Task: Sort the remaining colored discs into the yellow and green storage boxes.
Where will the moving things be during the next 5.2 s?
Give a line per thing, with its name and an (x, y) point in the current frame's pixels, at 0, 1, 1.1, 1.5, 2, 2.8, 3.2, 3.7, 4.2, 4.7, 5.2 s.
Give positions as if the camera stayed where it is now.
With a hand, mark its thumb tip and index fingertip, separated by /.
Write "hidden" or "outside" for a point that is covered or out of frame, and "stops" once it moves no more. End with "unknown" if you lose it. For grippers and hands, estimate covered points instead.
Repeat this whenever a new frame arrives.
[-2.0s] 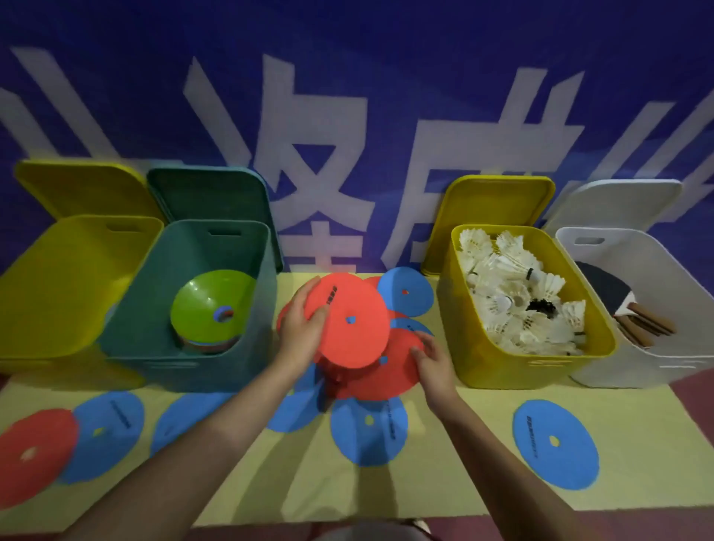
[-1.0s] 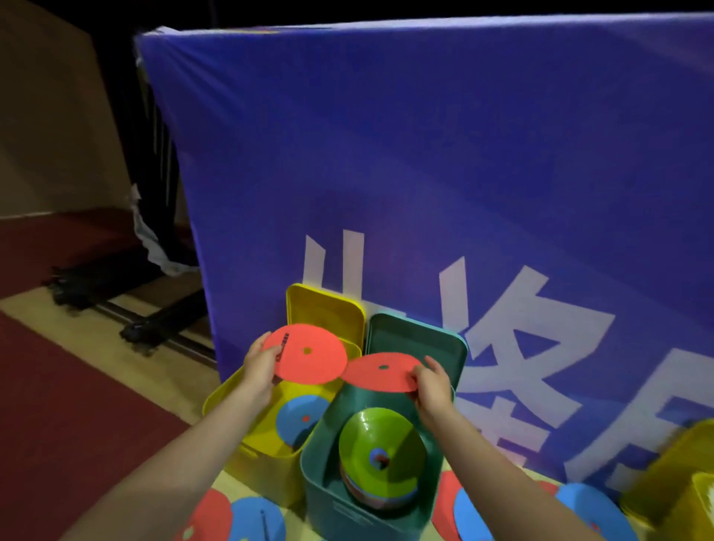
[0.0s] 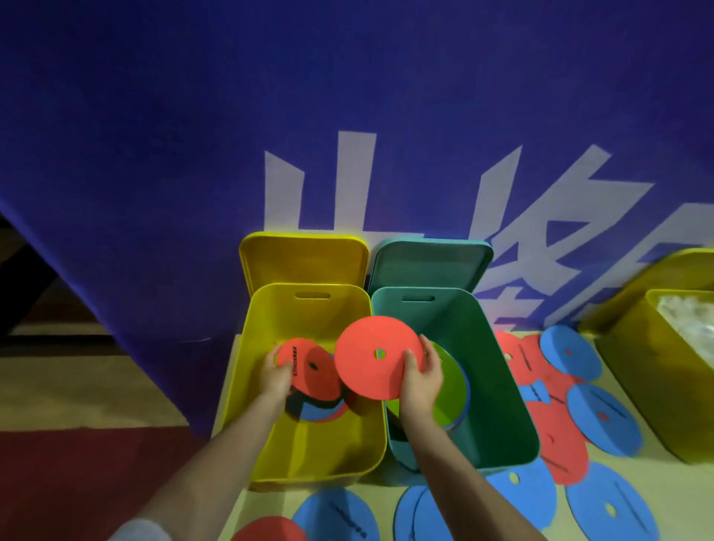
red flat disc: (310, 368) (287, 405) (287, 405) hidden hidden hidden hidden hidden hidden hidden hidden
red flat disc: (379, 356) (285, 365) (284, 369) (286, 387) (273, 498) (273, 498) (273, 498) (273, 498) (273, 498) hidden hidden
red flat disc: (270, 531) (270, 531) (270, 531) (270, 531) (270, 531) outside outside (197, 536) (304, 385) (317, 387) (307, 404)
blue flat disc: (336, 519) (336, 519) (336, 519) (336, 519) (336, 519) outside outside (305, 497) (409, 363) (410, 357) (374, 347)
left hand: (291, 361)/(284, 346) (240, 349)/(241, 331) (240, 348)/(241, 325) (240, 348)/(242, 327) (212, 483)/(220, 467) outside/(239, 518) outside/(239, 516) (181, 468)/(187, 437) (276, 351)/(279, 337) (289, 383)/(287, 370) (292, 321)/(286, 300)
right hand: (408, 353)/(418, 338) (317, 345)/(322, 322) (325, 353)/(331, 332) (314, 378)/(329, 349) (295, 480)/(270, 484) (348, 533)/(362, 504) (333, 535)/(326, 492) (324, 462)/(302, 426) (441, 367)/(451, 340) (440, 360)/(447, 339) (404, 342)/(412, 321)

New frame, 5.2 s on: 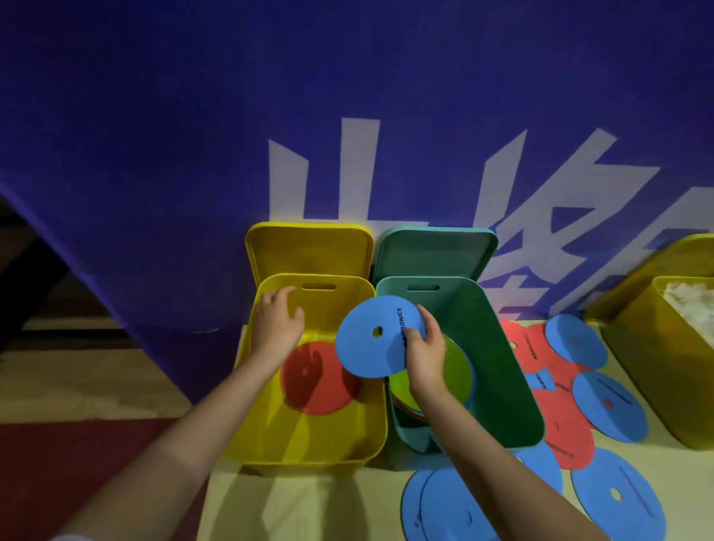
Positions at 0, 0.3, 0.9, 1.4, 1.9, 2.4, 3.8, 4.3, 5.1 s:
blue flat disc: (378, 335) (320, 355) (322, 368) (324, 383) stops
blue flat disc: (411, 505) (411, 505) (411, 505) (411, 505) (411, 505) (423, 527) (557, 446) (488, 315) (319, 346)
blue flat disc: (540, 467) (540, 467) (540, 467) (540, 467) (540, 467) (518, 464) (630, 394) (574, 286) (376, 313)
left hand: (297, 311)/(291, 290) (254, 326)/(240, 303) (248, 326)/(246, 302) (286, 327)/(287, 315) (467, 412)/(494, 414) (455, 486)/(465, 481) (567, 422)/(568, 393) (444, 293)/(440, 274) (285, 346)/(274, 326)
right hand: (409, 330)/(416, 309) (342, 337)/(347, 314) (338, 363)/(341, 355) (360, 345)/(362, 320) (577, 423)/(564, 405) (550, 472)/(554, 461) (665, 398)/(674, 369) (610, 288)/(614, 253) (408, 314)/(410, 289)

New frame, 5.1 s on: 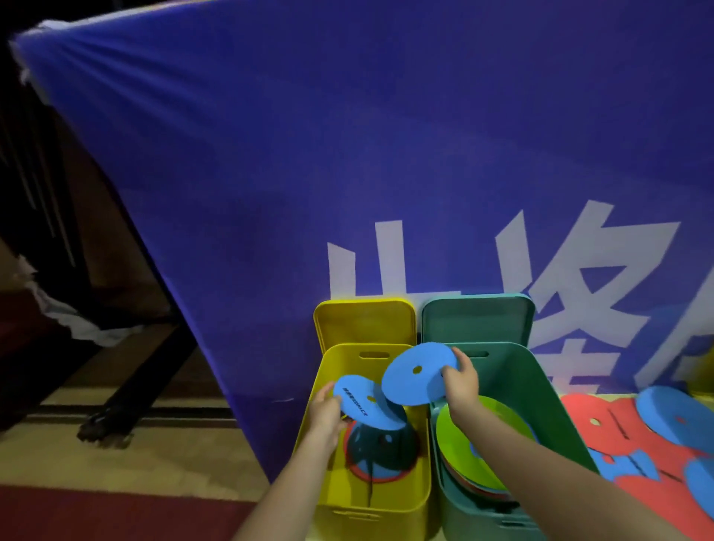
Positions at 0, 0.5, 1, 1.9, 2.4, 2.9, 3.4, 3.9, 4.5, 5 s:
blue flat disc: (369, 402) (383, 435) (370, 455) hidden hidden hidden hidden hidden hidden hidden
blue flat disc: (418, 373) (422, 384) (371, 406) (392, 447) stops
blue flat disc: outside outside outside outside outside outside outside (623, 441) (407, 392) (361, 417)
blue flat disc: outside outside outside outside outside outside outside outside (502, 393) (438, 397)
left hand: (341, 401)/(335, 385) (359, 428)/(355, 413) (324, 392)/(323, 369) (382, 397)/(393, 382) outside outside outside/(640, 510) (595, 432)/(584, 387) (376, 396)/(365, 361) (336, 413)/(334, 387)
right hand: (448, 373)/(450, 351) (452, 387)/(460, 365) (391, 400)/(399, 378) (449, 404)/(444, 383) (695, 537)/(680, 506) outside outside outside (537, 382)/(536, 358) (468, 391)/(471, 372)

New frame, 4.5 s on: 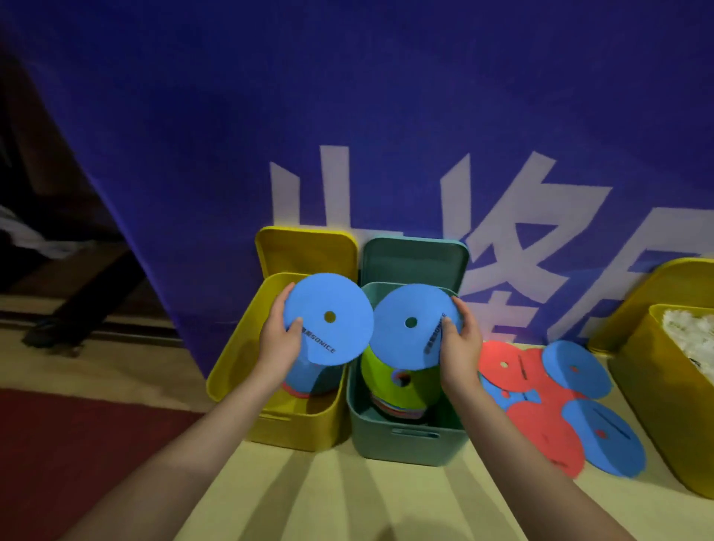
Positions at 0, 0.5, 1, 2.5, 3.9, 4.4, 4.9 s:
blue flat disc: (329, 318) (293, 342) (318, 370) hidden hidden hidden hidden
blue flat disc: (413, 325) (360, 326) (365, 327) (316, 360) stops
red flat disc: (547, 438) (547, 438) (547, 438) (547, 438) (550, 433) (546, 439) (576, 401)
blue flat disc: (602, 436) (602, 436) (602, 436) (602, 436) (593, 433) (594, 434) (612, 385)
left hand: (297, 317)/(291, 285) (266, 334)/(269, 311) (291, 353)/(292, 343) (295, 301)/(299, 279) (533, 411)/(515, 385) (523, 426)/(514, 400) (544, 376)/(549, 356)
right hand: (447, 319)/(451, 298) (389, 324)/(396, 308) (393, 326)/(400, 311) (359, 311)/(350, 302) (595, 424)/(621, 416) (591, 419)/(612, 423) (636, 376)/(635, 360)

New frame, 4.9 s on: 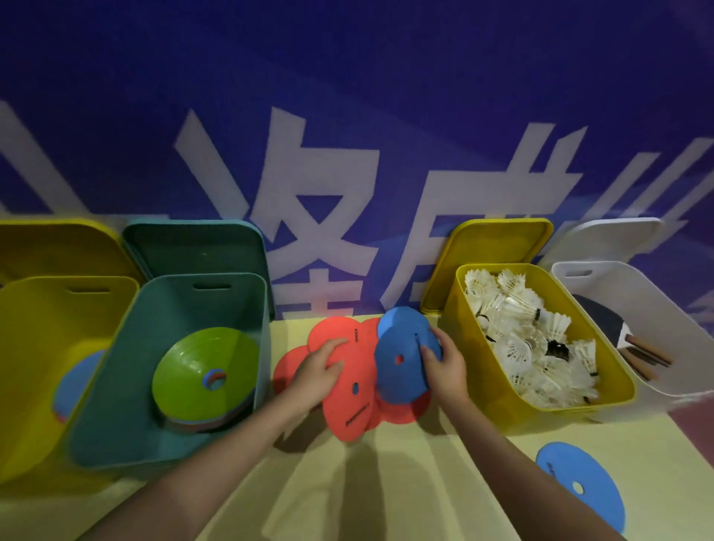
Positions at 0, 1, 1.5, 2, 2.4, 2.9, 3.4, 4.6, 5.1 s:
red flat disc: (353, 389) outside (73, 386) (46, 409) (46, 409) hidden hidden hidden hidden
blue flat disc: (402, 359) (135, 326) (144, 351) (24, 354) (77, 370) (69, 382) (68, 390) stops
blue flat disc: (328, 378) (328, 378) (328, 378) (328, 378) (328, 378) (328, 378) (328, 378) (334, 380) (350, 377)
red flat disc: (404, 405) (404, 405) (404, 405) (404, 405) (404, 405) (404, 405) (404, 405) (389, 389) (387, 401)
left hand: (340, 361)/(348, 338) outside (61, 385)/(69, 373) outside outside outside (44, 324)/(63, 302) (320, 378)/(311, 365) (329, 378)/(331, 374)
right hand: (424, 346)/(429, 329) (172, 320)/(186, 298) (176, 352)/(195, 330) (70, 331)/(88, 302) (104, 358)/(122, 345) (84, 377)/(126, 342) (158, 312)/(165, 290) (396, 383)/(415, 373) (400, 389)/(409, 379)

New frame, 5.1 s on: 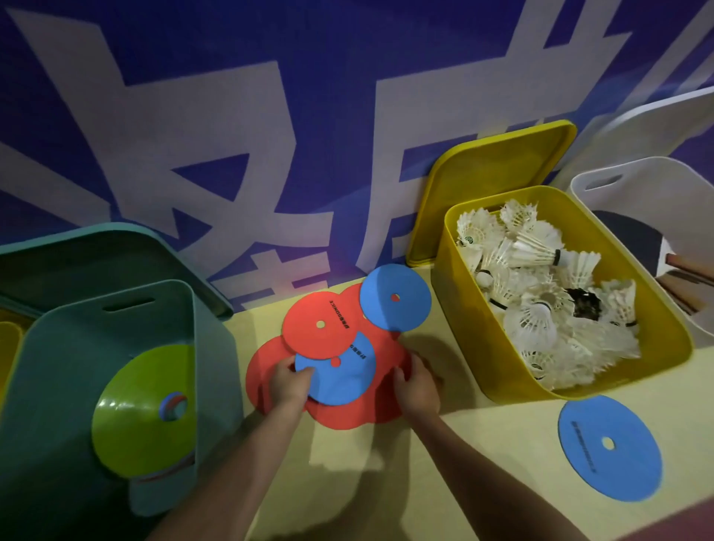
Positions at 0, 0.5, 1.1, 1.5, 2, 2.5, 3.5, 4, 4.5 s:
blue flat disc: (336, 366) (315, 382) (260, 395) (16, 409) outside (17, 449) hidden hidden hidden
red flat disc: (384, 380) (386, 391) (387, 384) (182, 399) outside outside outside outside outside
left hand: (311, 372)/(313, 367) (280, 375)/(281, 354) (225, 367)/(223, 336) outside outside outside outside outside (267, 368)/(273, 332)
right hand: (396, 370)/(406, 353) (408, 383)/(410, 370) (438, 366)/(437, 329) (257, 378)/(260, 332) (40, 425)/(51, 384) (48, 412)/(63, 374) outside/(26, 385) (107, 392)/(88, 384) (370, 385)/(378, 372)

